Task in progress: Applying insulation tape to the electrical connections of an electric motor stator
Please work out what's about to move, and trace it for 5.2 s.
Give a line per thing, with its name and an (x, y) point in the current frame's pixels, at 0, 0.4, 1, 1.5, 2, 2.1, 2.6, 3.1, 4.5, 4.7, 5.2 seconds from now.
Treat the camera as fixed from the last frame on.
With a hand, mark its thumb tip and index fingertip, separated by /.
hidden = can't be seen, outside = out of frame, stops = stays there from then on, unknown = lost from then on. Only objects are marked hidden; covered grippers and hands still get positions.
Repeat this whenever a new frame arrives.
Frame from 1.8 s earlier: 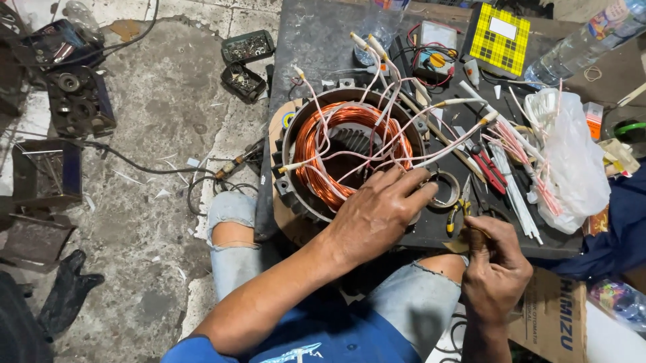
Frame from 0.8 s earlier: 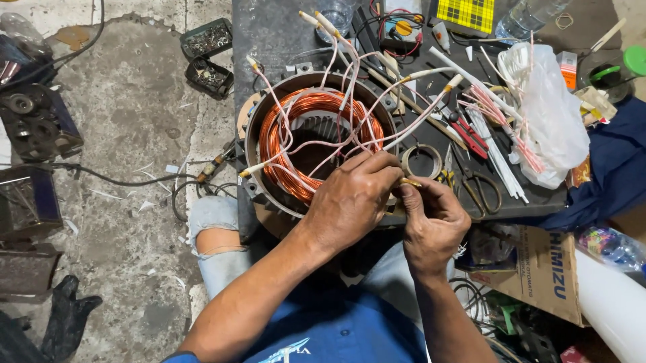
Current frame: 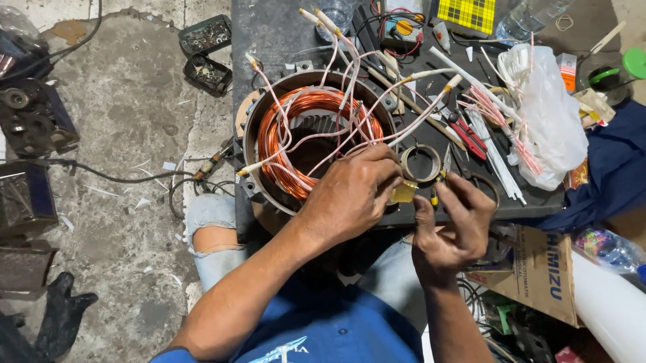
strip of yellow insulation tape: (404, 192) (407, 177) (406, 186) (409, 186) (413, 166) (419, 161) (399, 211) (401, 197) (408, 191) (407, 188) (442, 168)
right hand: (417, 194)/(440, 184) (406, 182)/(408, 180) (408, 177)/(410, 177) (436, 182)/(411, 207) (414, 169)/(412, 181) (414, 168)/(416, 184) (420, 195)/(405, 196) (405, 188)/(405, 181) (427, 193)/(411, 206) (427, 178)/(399, 205) (410, 179)/(411, 184)

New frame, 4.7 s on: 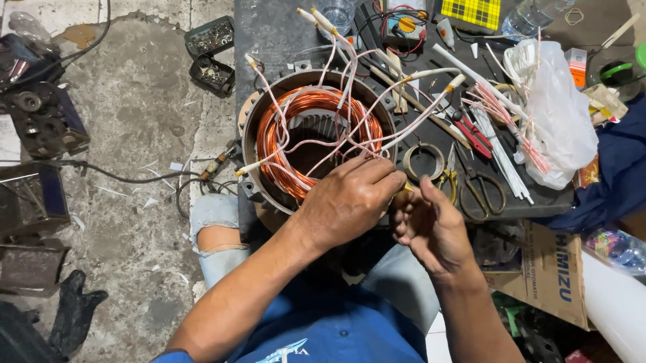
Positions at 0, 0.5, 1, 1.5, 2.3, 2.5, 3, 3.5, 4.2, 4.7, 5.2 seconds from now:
strip of yellow insulation tape: (406, 189) (441, 168) (402, 208) (400, 193) (412, 184) (422, 172) (399, 218) (400, 200) (408, 197) (415, 207) (407, 215)
left hand: (391, 181)/(401, 182) (390, 193)/(394, 192) (397, 182)/(395, 194) (392, 185)/(400, 185) (396, 187)/(402, 184) (395, 186)/(397, 189) (399, 184)/(402, 193) (390, 188)/(400, 188) (397, 185)/(403, 185) (398, 188)/(414, 173) (398, 187)/(400, 194)
right hand: (427, 178)/(399, 205) (409, 179)/(411, 184) (431, 212)/(424, 195) (406, 186)/(407, 183) (422, 180)/(401, 201) (408, 188)/(405, 195) (421, 201)/(406, 196) (402, 188)/(403, 186) (426, 186)/(396, 208) (409, 199)/(408, 193) (446, 193)/(431, 187)

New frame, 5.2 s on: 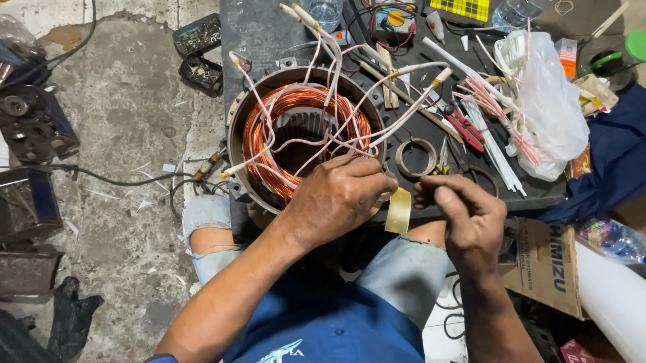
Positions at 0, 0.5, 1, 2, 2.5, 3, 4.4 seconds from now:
strip of yellow insulation tape: (399, 211) (390, 210) (388, 207) (397, 191) (397, 181) (392, 180) (385, 192)
left hand: (389, 183)/(391, 190) (386, 181)/(388, 189) (386, 181)/(390, 187) (382, 193)/(392, 186) (391, 185)/(398, 179) (390, 184)/(393, 186) (374, 177)/(419, 151)
right hand: (439, 188)/(423, 181) (407, 190)/(397, 190) (404, 186)/(401, 188) (395, 183)/(398, 183) (414, 174)/(420, 165) (399, 184)/(396, 199) (399, 189)/(392, 195)

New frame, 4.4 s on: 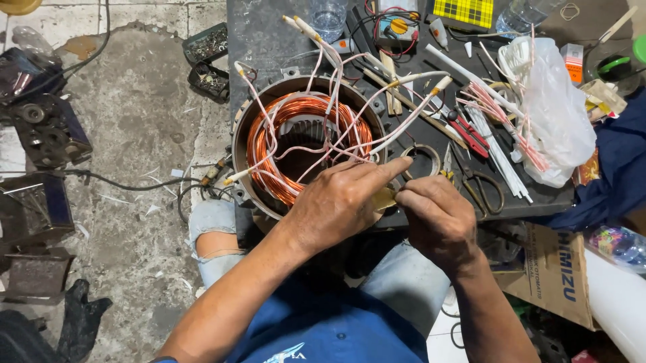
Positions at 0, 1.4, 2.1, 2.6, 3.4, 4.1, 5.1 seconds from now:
strip of yellow insulation tape: (384, 199) (393, 197) (391, 184) (396, 183) (388, 203) (389, 192) (395, 185)
left hand: (373, 183)/(416, 158) (380, 200)/(389, 195) (388, 195)/(389, 197) (376, 194)/(382, 189) (375, 198)/(376, 201) (377, 197)/(383, 193) (378, 195)/(386, 186)
right hand: (398, 195)/(391, 201) (393, 190)/(390, 192) (397, 188)/(391, 197) (400, 182)/(393, 187) (400, 188)/(385, 196) (387, 193)/(389, 190) (391, 195)/(391, 193)

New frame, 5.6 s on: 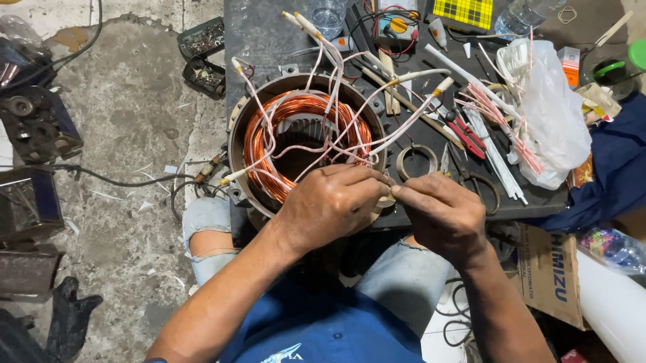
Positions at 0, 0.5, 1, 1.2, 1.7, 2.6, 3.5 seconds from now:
sleeved stator lead wire: hidden hidden (384, 192) (387, 189) (395, 183) (392, 183) (389, 186)
left hand: (383, 191)/(386, 194) (377, 197)/(377, 200) (372, 199)/(384, 189) (372, 192)/(381, 188) (395, 190)/(391, 178) (385, 189)/(385, 181) (387, 218)/(400, 176)
right hand: (401, 190)/(387, 193) (390, 188)/(381, 192) (400, 193)/(398, 189) (403, 193)/(395, 184) (472, 150)/(474, 144) (452, 154)/(454, 153) (401, 189)/(394, 188)

